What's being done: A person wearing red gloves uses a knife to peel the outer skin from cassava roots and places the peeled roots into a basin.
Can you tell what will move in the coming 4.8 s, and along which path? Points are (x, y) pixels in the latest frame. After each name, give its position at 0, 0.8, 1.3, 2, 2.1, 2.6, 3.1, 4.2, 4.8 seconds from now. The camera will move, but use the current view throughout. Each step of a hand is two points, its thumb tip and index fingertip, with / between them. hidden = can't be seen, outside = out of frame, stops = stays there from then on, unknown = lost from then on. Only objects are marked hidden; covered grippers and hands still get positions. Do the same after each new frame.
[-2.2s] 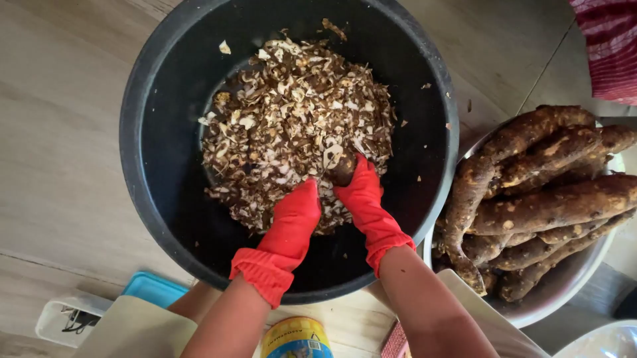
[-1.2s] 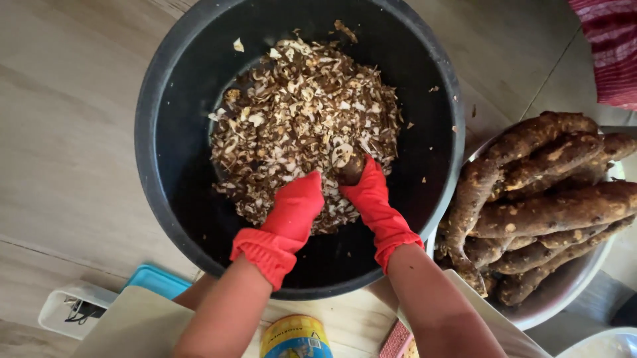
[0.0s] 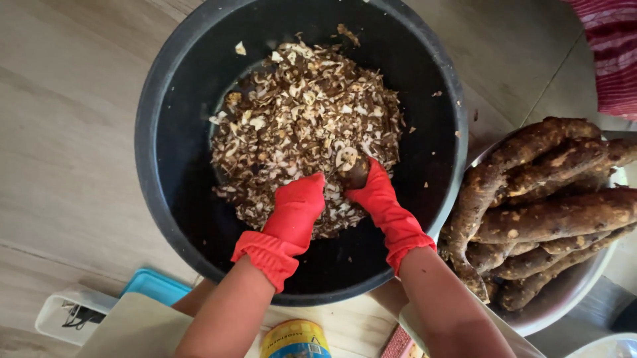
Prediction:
cut piece of cassava root: (353, 170) (356, 172) (356, 172) (360, 171) (359, 171) (362, 170) (362, 170) (361, 171) (380, 175)
yellow-handled peeler knife: hidden (289, 188) (293, 180) (297, 185) (298, 186) (302, 168) (302, 171) hidden (351, 172)
left hand: (315, 182)/(316, 191) (324, 178)/(317, 189) (326, 170)/(319, 175) (317, 187)/(318, 188) (312, 178)/(313, 185) (326, 164)/(317, 175) (325, 162)/(319, 166) (324, 156)/(321, 153) (365, 171)/(358, 152)
right hand: (344, 193)/(365, 158) (345, 194)/(360, 158) (344, 195)/(358, 158) (344, 193)/(358, 158) (344, 193)/(357, 158) (345, 193)/(356, 159) (342, 191)/(356, 154) (340, 191)/(355, 156) (340, 193)/(382, 154)

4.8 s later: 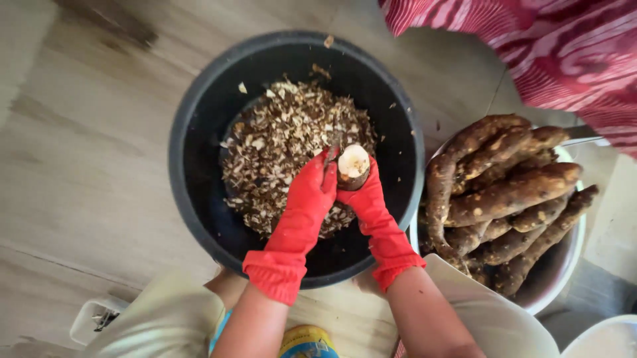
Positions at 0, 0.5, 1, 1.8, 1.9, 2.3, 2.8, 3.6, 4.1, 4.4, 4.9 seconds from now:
cut piece of cassava root: (353, 171) (377, 188) (392, 187) (397, 182) (404, 181) (423, 179) (439, 130) (450, 137) (441, 135) (440, 143) (427, 137)
yellow-handled peeler knife: (324, 165) (327, 193) (334, 184) (357, 155) (359, 145) (366, 169) (378, 214) (389, 233) (385, 234) (382, 229) (376, 228)
left hand: (334, 162)/(329, 150) (336, 192)/(336, 184) (361, 176)/(350, 167) (348, 166)/(352, 138) (368, 152)/(361, 126) (369, 177)/(370, 128) (414, 237)/(416, 146) (431, 261)/(424, 174) (421, 258)/(416, 167) (417, 252)/(408, 163) (410, 249)/(398, 154)
right hand: (322, 189)/(353, 155) (350, 232)/(374, 160) (360, 227)/(386, 155) (359, 217)/(397, 148) (362, 215)/(407, 142) (501, 151)/(407, 128) (507, 111)/(423, 101) (509, 121)/(429, 110) (507, 110)/(440, 108) (480, 141)/(462, 101) (469, 113)/(415, 107)

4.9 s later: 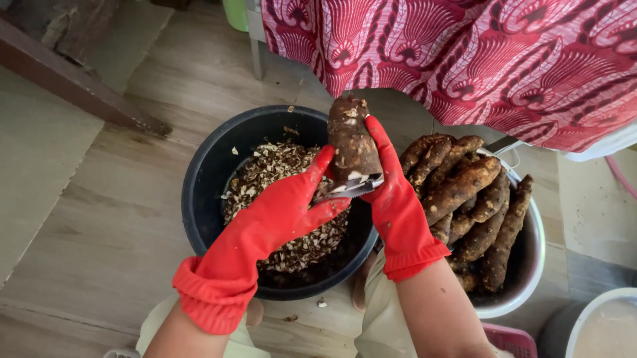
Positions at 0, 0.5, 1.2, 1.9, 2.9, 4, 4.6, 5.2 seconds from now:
cut piece of cassava root: (353, 145) (349, 148) (354, 146) (344, 149) (346, 157) (345, 172) (348, 175) (352, 182)
yellow-handled peeler knife: (322, 198) (320, 190) (321, 181) (315, 177) (322, 165) (314, 173) (312, 160) (301, 154)
left hand: (344, 202)/(328, 150) (345, 177)/(327, 148) (343, 167)/(326, 138) (335, 176)/(317, 131) (341, 162)/(325, 124) (338, 173)/(319, 124) (334, 145)/(326, 125) (317, 148)/(316, 130)
right hand: (372, 124)/(341, 129) (368, 124)/(340, 126) (389, 137)/(372, 124) (362, 131)/(337, 141) (356, 194)/(358, 133) (357, 148)/(331, 164) (349, 149)/(327, 168) (362, 149)/(327, 178)

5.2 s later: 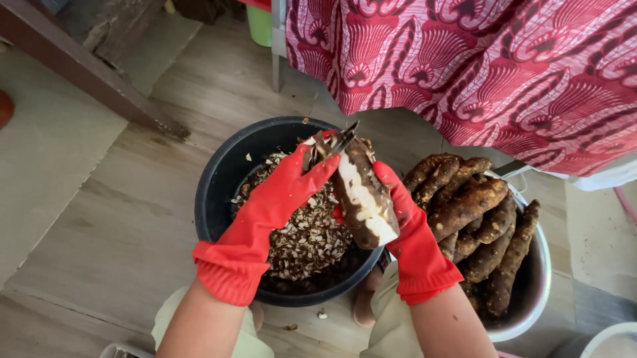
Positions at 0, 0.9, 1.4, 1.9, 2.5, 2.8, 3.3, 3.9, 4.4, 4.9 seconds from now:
cut piece of cassava root: (362, 191) (362, 172) (363, 169) (358, 170) (358, 178) (354, 178) (362, 180) (358, 186) (369, 193) (371, 193)
yellow-handled peeler knife: (317, 160) (328, 202) (331, 197) (324, 183) (326, 163) (322, 163) (320, 171) (327, 177) (322, 169) (321, 176)
left hand: (333, 155)/(332, 139) (350, 206)/(334, 164) (333, 200)/(336, 167) (346, 178)/(335, 145) (348, 158)/(331, 143) (343, 151)/(314, 147) (345, 164)/(326, 138) (358, 168)/(338, 135) (352, 169)/(342, 139) (343, 173)/(343, 141)
right hand: (373, 160)/(338, 186) (376, 155)/(344, 162) (378, 149)/(348, 155) (368, 140)/(342, 151) (372, 150)/(341, 159) (367, 155)/(340, 160) (383, 150)/(344, 160) (368, 162)/(336, 172) (390, 178)/(351, 162) (388, 166)/(349, 162)

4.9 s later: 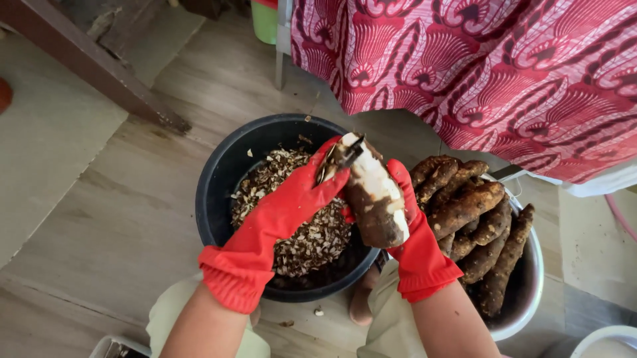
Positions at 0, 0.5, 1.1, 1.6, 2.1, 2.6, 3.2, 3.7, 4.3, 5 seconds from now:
cut piece of cassava root: (372, 192) (367, 195) (368, 193) (355, 193) (363, 174) (376, 196) (396, 227) (386, 240) (378, 240) (387, 265)
yellow-handled peeler knife: (324, 173) (327, 185) (317, 179) (292, 189) (285, 218) (293, 204) (311, 223) (310, 225) (300, 224) (306, 250)
left hand: (347, 170)/(347, 139) (335, 158)/(337, 142) (339, 157)/(341, 141) (295, 156)/(294, 159) (305, 201)/(298, 225) (304, 205)/(300, 192) (313, 202)/(309, 202) (307, 204)/(311, 211) (294, 196)/(312, 212) (310, 201)/(317, 246)
right hand: (390, 165)/(351, 161) (380, 170)/(340, 179) (387, 165)/(342, 179) (379, 160)/(332, 183) (385, 149)/(339, 163) (413, 174)/(362, 181) (430, 208)/(369, 208) (420, 221)/(412, 250) (410, 219)/(377, 227) (413, 243)/(406, 263)

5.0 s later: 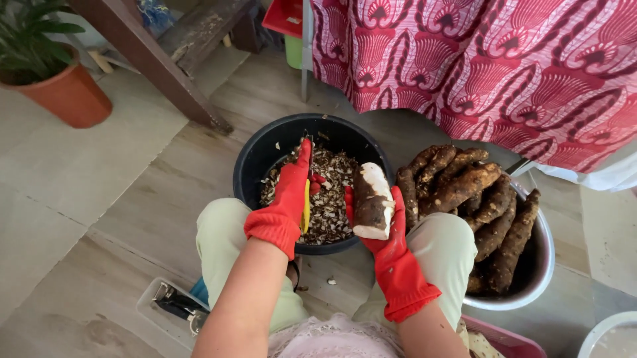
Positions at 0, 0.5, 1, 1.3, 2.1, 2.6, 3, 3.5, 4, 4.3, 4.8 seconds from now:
cut piece of cassava root: (373, 201) (370, 205) (354, 196) (337, 204) (328, 191) (326, 195) (322, 193) (323, 207) (320, 195) (320, 196) (319, 206)
yellow-handled peeler knife: (307, 182) (313, 155) (290, 186) (307, 194) (320, 199) (320, 203) (313, 201) (319, 217) (307, 214) (304, 216) (308, 223)
left hand: (310, 141)/(316, 181) (303, 125)/(321, 146) (297, 169)/(298, 181) (312, 182)/(311, 185) (324, 192)/(322, 202) (322, 196)/(322, 210) (316, 194)/(312, 205) (321, 208)/(315, 215) (310, 212)/(307, 217) (320, 210)/(310, 215) (317, 221)/(312, 221)
right hand: (396, 185)/(387, 195) (391, 193)/(362, 184) (369, 186)/(354, 176) (357, 194)/(349, 190) (342, 192)/(339, 189) (341, 187)/(336, 202) (334, 185)/(327, 196) (339, 202)/(329, 208) (328, 191)/(330, 200) (327, 190)/(322, 203) (329, 199)/(317, 204)

